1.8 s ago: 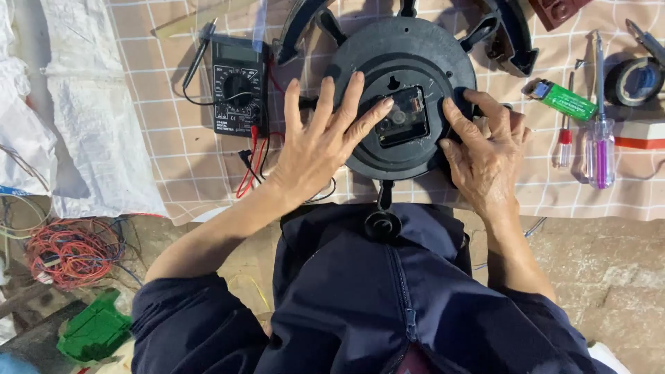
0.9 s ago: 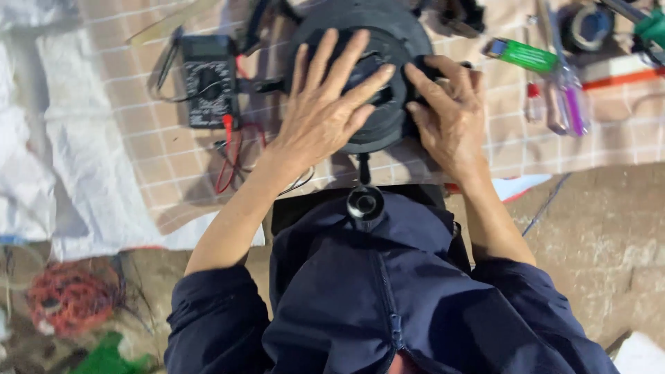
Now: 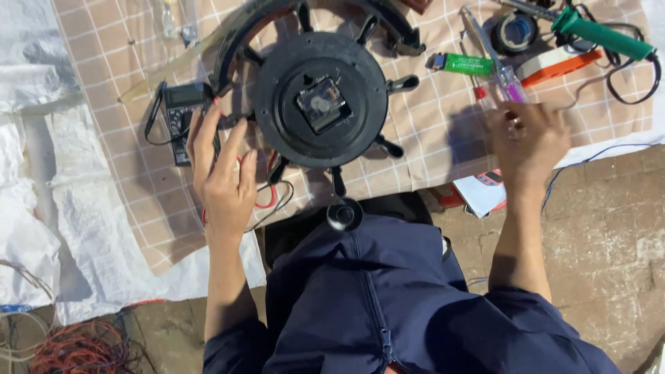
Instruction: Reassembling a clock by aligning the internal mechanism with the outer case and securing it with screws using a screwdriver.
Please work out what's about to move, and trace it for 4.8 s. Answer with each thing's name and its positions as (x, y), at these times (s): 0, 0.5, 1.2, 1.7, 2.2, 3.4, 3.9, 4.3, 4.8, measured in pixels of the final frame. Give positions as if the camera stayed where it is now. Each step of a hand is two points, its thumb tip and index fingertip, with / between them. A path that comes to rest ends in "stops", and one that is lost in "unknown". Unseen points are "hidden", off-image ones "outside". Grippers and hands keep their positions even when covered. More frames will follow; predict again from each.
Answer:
small silver screw: hidden hidden hidden hidden (394, 108) (403, 108) (364, 154) (346, 165) hidden
left hand: (247, 143)/(245, 122) (266, 141)/(269, 124) (318, 158)/(301, 133) (306, 132)/(247, 84) (276, 120)/(234, 88) unknown
right hand: (502, 102)/(500, 105) (492, 72)/(507, 93) (469, 47)/(476, 52) (400, 106)/(403, 102) (399, 106)/(400, 105) (407, 114)/(406, 106) (365, 147)/(371, 148) (350, 160)/(350, 166) (350, 169)/(346, 174)

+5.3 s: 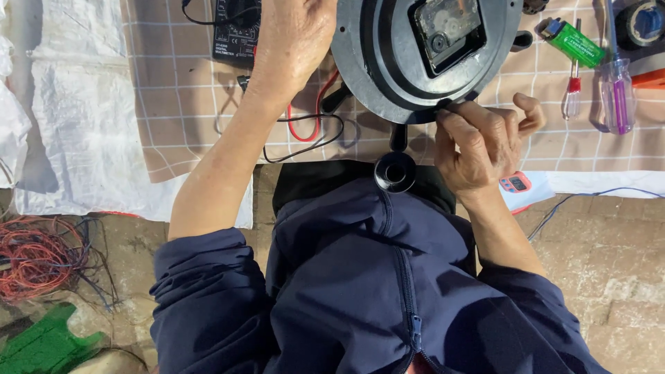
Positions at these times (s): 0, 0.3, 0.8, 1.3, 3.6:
round black clock back plate with mechanism: (427, 34) (426, 35) (420, 26) (409, 28) hidden
small silver screw: hidden hidden (457, 105) (532, 91) hidden
right hand: (455, 109)/(441, 118) (453, 113)/(439, 119) (477, 100)/(465, 105) (540, 84)/(540, 75) (497, 76)/(490, 52)

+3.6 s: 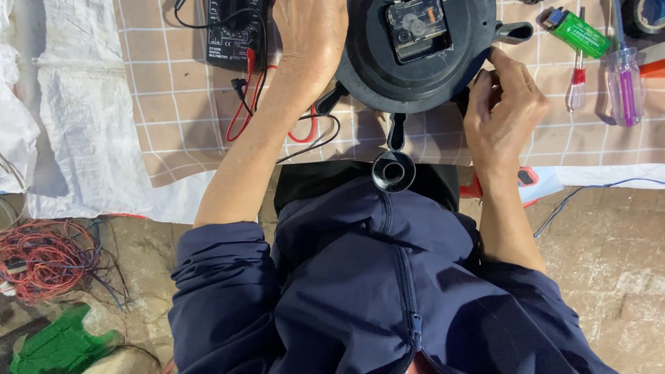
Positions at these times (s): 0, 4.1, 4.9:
right hand: (492, 76)/(484, 51) (490, 88)/(494, 47) (497, 84)/(496, 76)

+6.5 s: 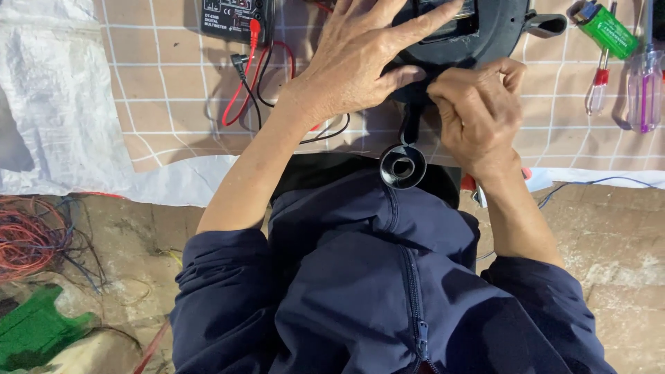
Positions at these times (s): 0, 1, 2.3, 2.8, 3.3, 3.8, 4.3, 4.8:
purple-handled screwdriver: (647, 56) (647, 56) (647, 56) outside (657, 56) (599, 119) (555, 103) (582, 77)
small silver screw: hidden hidden (419, 89) (419, 89) (419, 87) (415, 91) (417, 93) (406, 101)
left hand: (426, 72)/(455, 4) (424, 54)/(450, 6) (378, 100)/(425, 91) (371, 100)/(422, 89) (369, 100)/(423, 89) (381, 107)/(412, 94) (382, 105)/(407, 97) (421, 148)/(404, 98)
right hand: (448, 80)/(434, 87) (422, 83)/(416, 94) (596, 99)/(638, 88) outside outside outside/(658, 108) (604, 142)/(630, 74) outside

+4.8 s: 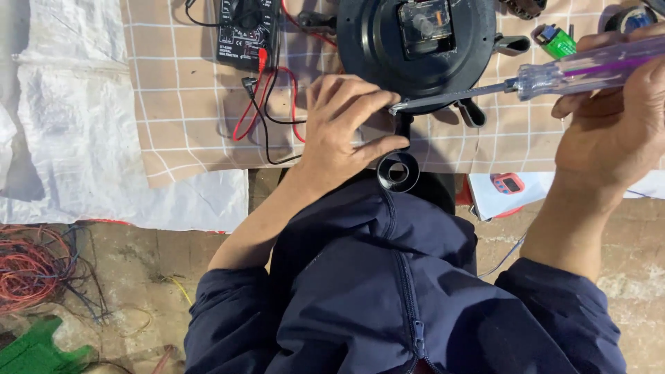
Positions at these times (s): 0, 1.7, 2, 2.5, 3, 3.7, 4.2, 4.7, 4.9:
purple-handled screwdriver: (545, 80) (525, 265) (573, 95) (535, 116) (522, 110) (502, 129) (558, 136) (534, 111) (535, 109)
small silver screw: (396, 107) (411, 103) stops
left hand: (410, 141)/(392, 100) outside (394, 60)/(410, 19) (411, 75)/(419, 13) (409, 87)/(414, 3) (410, 103)/(416, 0) (410, 105)/(421, 2) (413, 93)/(413, 0) (404, 89)/outside
right hand: (656, 67)/(632, 43) (558, 204)/(543, 198) outside/(649, 56) (595, 139)/(614, 90) (567, 129)/(587, 80) (547, 127)/(502, 105) (655, 165)/(594, 130) (593, 132)/(594, 90) (591, 126)/(615, 79)

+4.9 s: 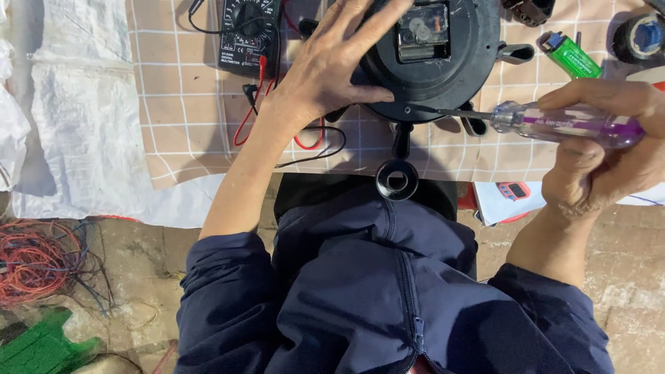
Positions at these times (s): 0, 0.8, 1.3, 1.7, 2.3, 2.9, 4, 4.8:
purple-handled screwdriver: (530, 121) (507, 89) (532, 95) (557, 101) (603, 112) (523, 115) (455, 77) (456, 87)
left hand: (402, 96)/(403, 2) (354, 2)/outside (358, 5)/outside (358, 9)/outside (415, 61)/(415, 39) (411, 58)/(415, 41) (411, 60)/(416, 39) (411, 66)/(410, 46)
right hand: (580, 142)/(606, 94) (490, 90)/(499, 63) (497, 93)/(501, 75) (497, 93)/(499, 76) (608, 96)/(611, 64) (550, 130)/(575, 96) (439, 73)/(473, 48) (429, 56)/(479, 53)

